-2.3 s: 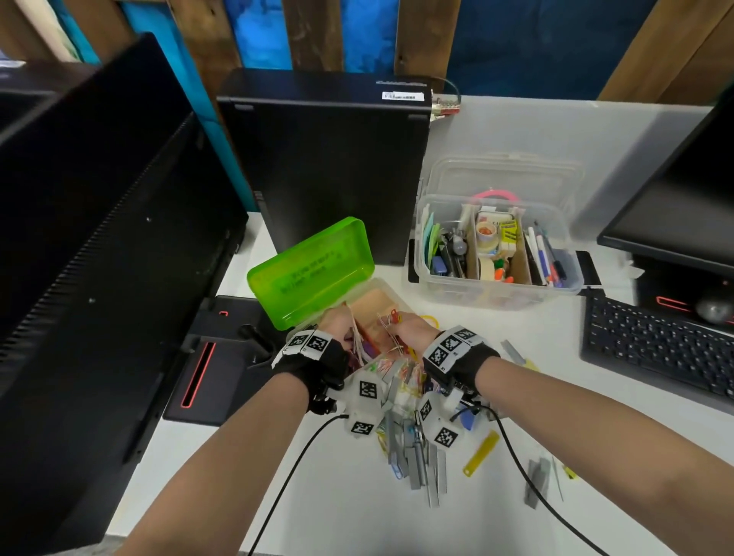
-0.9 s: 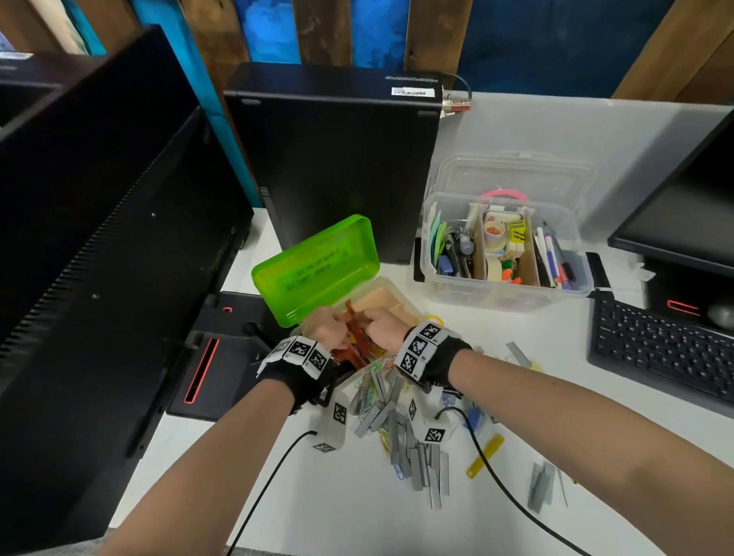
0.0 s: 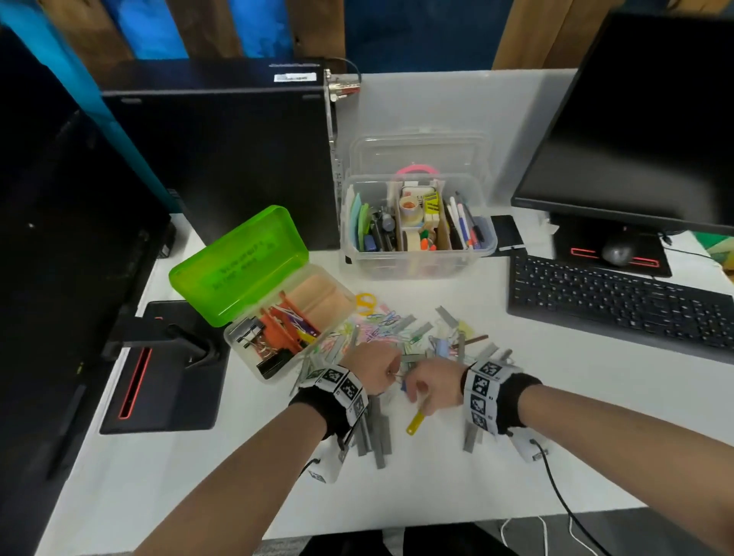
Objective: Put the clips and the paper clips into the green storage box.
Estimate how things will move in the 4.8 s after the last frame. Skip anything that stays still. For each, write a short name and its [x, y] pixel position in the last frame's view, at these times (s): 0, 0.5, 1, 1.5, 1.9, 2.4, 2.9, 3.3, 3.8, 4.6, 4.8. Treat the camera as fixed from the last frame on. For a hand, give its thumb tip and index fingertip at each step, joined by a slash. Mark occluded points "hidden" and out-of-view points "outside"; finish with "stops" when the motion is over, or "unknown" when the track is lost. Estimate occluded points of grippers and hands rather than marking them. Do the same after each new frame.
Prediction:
flat yellow utility knife: [417, 418] [420, 408] [499, 348] [521, 349] [520, 348] [519, 346] [499, 406] [491, 389] [499, 325] [496, 339] [480, 348]
thin white and silver tool: hidden hidden hidden hidden hidden hidden hidden hidden hidden [439, 317] [390, 307]
left hand: [388, 369]/[392, 369] [405, 364]/[408, 364] [474, 376]/[472, 370] [483, 356]/[472, 357] [489, 369]/[475, 362] [473, 373]/[471, 366] [458, 354]/[461, 348] [420, 327]/[417, 316] [462, 336]/[448, 335] [443, 321]/[434, 319] [393, 308]/[384, 303]
right hand: [425, 407]/[413, 397] [426, 403]/[434, 403] [505, 357]/[489, 343] [519, 362]/[509, 358] [511, 362]/[500, 359] [511, 359]/[510, 350] [506, 415]/[490, 412] [483, 398]/[486, 393] [485, 333]/[494, 335] [484, 326]/[478, 325] [464, 324]/[460, 325]

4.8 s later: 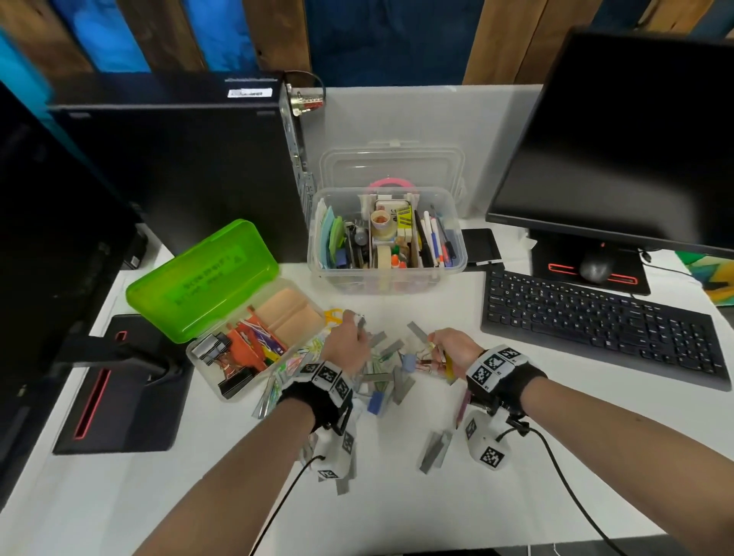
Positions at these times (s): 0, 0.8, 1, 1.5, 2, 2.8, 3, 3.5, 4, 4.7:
flat yellow utility knife: [448, 369] hidden hidden hidden hidden hidden hidden [226, 344] [228, 350] [232, 358]
thin white and silver tool: [360, 324] [302, 325] [301, 331] [281, 339] [272, 335] hidden hidden hidden hidden hidden
left hand: [363, 325]/[355, 320] [307, 323]/[308, 329] [301, 339]/[309, 338] [284, 338]/[282, 337] [278, 336]/[276, 332] [244, 324]/[261, 327] [245, 313]/[256, 316] [237, 314]/[248, 318] [247, 334]/[254, 328] [255, 338]/[256, 327]
right hand: [436, 343]/[430, 344] [392, 348]/[389, 351] [368, 336]/[367, 340] [328, 353]/[320, 353] [333, 357]/[335, 356] [287, 321]/[284, 328] [275, 316]/[270, 326] [253, 319]/[254, 332] [273, 335]/[263, 334] [279, 335]/[264, 330]

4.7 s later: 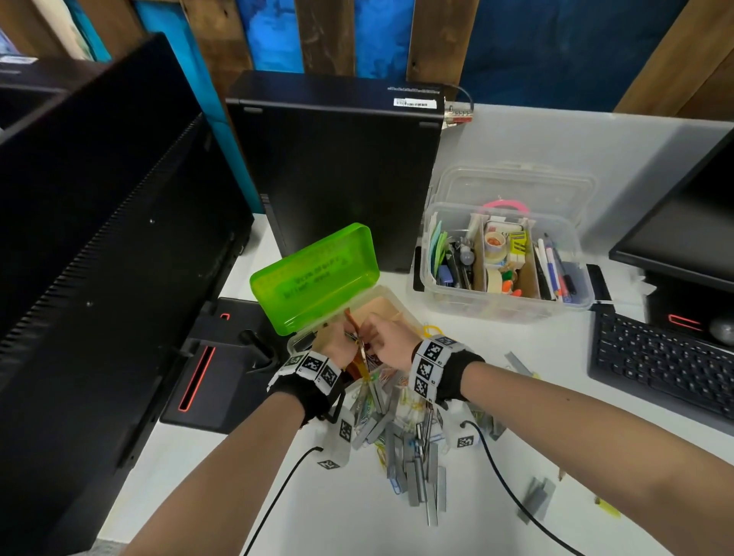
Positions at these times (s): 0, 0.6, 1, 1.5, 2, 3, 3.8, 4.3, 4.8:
flat yellow utility knife: [364, 366] [352, 344] [353, 345] stops
black drawing compass: [430, 406] [430, 406] [430, 406] [430, 406] [430, 406] [425, 344] [426, 352] [413, 350] [307, 299]
dark blue binder clip: [471, 434] [471, 434] [471, 434] [471, 434] [471, 434] [471, 434] [466, 436] [461, 419] [409, 394]
left hand: [352, 343]/[352, 331] [338, 325]/[345, 323] [339, 325]/[340, 324] [349, 337]/[352, 344] [409, 350]/[409, 347] [429, 360]/[418, 357] [428, 362]/[425, 354] [420, 357]/[414, 357] [305, 313]/[301, 302]
right hand: [379, 344]/[363, 336] [353, 378]/[361, 360] [377, 346]/[366, 348] [374, 342]/[367, 354] [433, 359]/[417, 360] [494, 374]/[482, 374] [461, 448]/[466, 418] [459, 426]/[464, 418] [348, 361]/[361, 358]

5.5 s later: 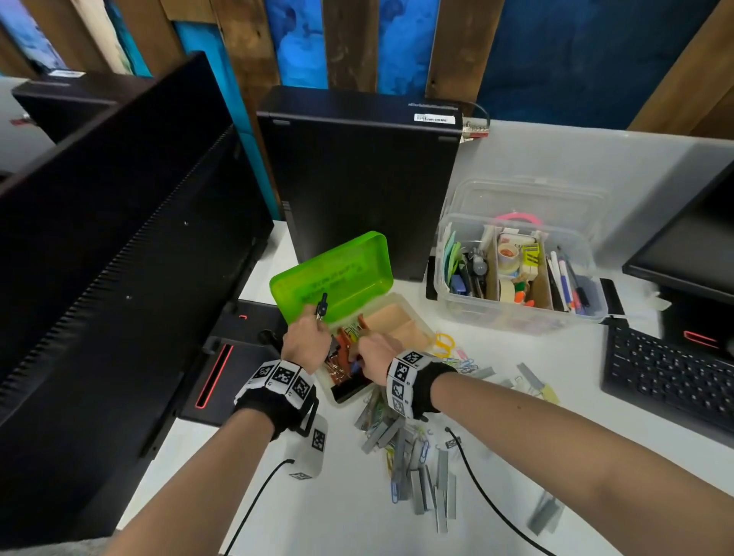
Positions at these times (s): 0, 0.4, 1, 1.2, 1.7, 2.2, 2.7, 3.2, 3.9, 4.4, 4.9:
black drawing compass: [321, 310] [324, 315] [330, 315] [358, 301] [477, 278] [474, 273] stops
pale yellow binder clip: [549, 394] [549, 394] [549, 394] [549, 394] [549, 394] [549, 394] [549, 394] [549, 394] [543, 392] [509, 372] [473, 349]
light blue binder clip: [524, 406] [524, 406] [524, 406] [524, 406] [524, 406] [524, 406] [524, 409] [524, 412] [464, 382] [362, 347] [350, 367]
left hand: [318, 324]/[317, 312] [322, 328]/[321, 318] [328, 328]/[327, 320] [355, 317]/[354, 308] [448, 273]/[444, 280] [456, 288]/[452, 292] [511, 397]/[514, 389] [523, 411]/[527, 394] [470, 389]/[469, 365] [365, 347]/[360, 336] [336, 354]/[359, 343]
right hand: [364, 357]/[358, 352] [362, 354]/[355, 356] [361, 354]/[358, 356] [375, 338]/[365, 327] [477, 285]/[485, 277] [467, 266]/[475, 262] [539, 393]/[528, 388] [620, 426]/[601, 420] [545, 394]/[549, 380] [550, 387]/[551, 376] [467, 352]/[471, 345]

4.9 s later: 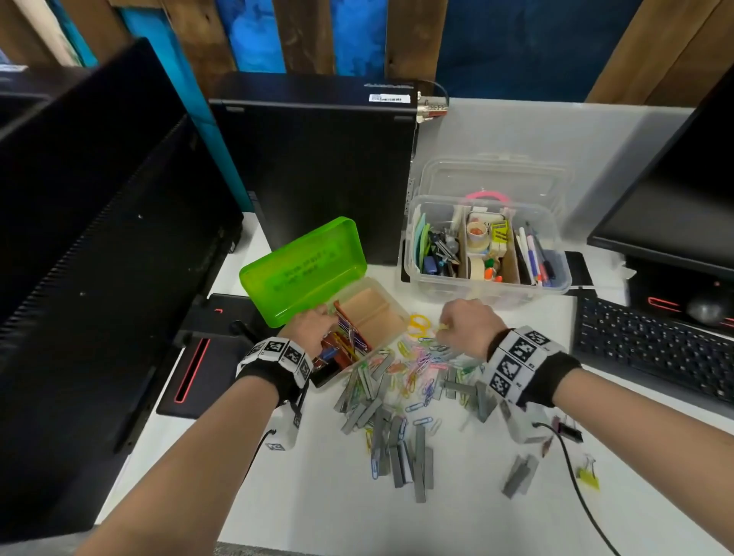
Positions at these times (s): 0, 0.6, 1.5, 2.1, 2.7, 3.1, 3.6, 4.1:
bright yellow binder clip: [588, 477] [588, 477] [588, 477] [588, 477] [588, 477] [588, 477] [589, 476] [591, 445]
black binder clip: [569, 432] [569, 432] [569, 432] [569, 432] [569, 432] [569, 432] [570, 430] [573, 417]
pale yellow binder clip: [444, 327] [365, 327] [324, 334] [323, 339] stops
left hand: [312, 341]/[335, 329] [317, 346]/[334, 329] [308, 333]/[315, 323] [311, 346]/[318, 332] [373, 317]/[371, 309] [489, 375]/[487, 375] [567, 433]/[580, 422] [577, 413]/[577, 408]
right hand: [438, 330]/[443, 323] [368, 329]/[366, 324] [337, 323]/[326, 329] [339, 329]/[328, 330] [409, 327]/[394, 321] [552, 388]/[543, 390] [587, 488]/[586, 465] [590, 449]/[583, 438]

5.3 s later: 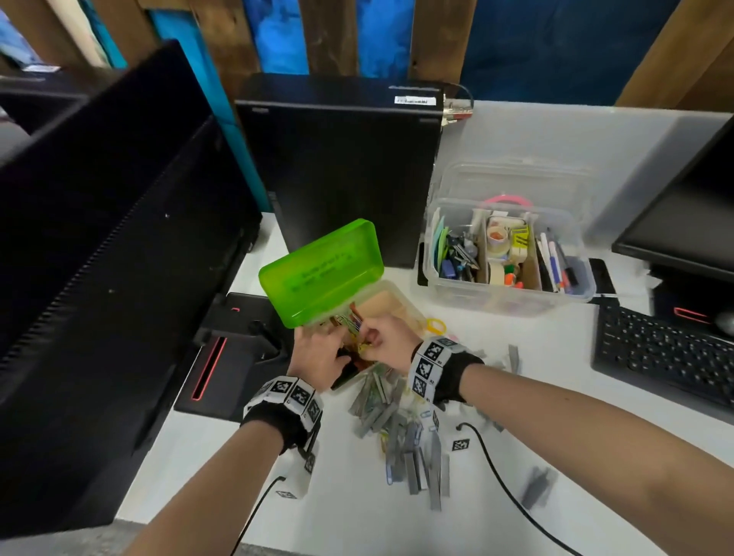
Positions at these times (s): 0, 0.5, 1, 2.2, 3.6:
bright yellow binder clip: [362, 347] [348, 348] [342, 345] [333, 351] hidden
left hand: [349, 354]/[346, 337] [341, 354]/[333, 331] [346, 352]/[326, 326] [340, 349]/[333, 332] [341, 319]/[341, 315]
right hand: [363, 355]/[360, 345] [345, 353]/[340, 346] [351, 347]/[333, 333] [358, 345]/[335, 334] [367, 337]/[346, 326]

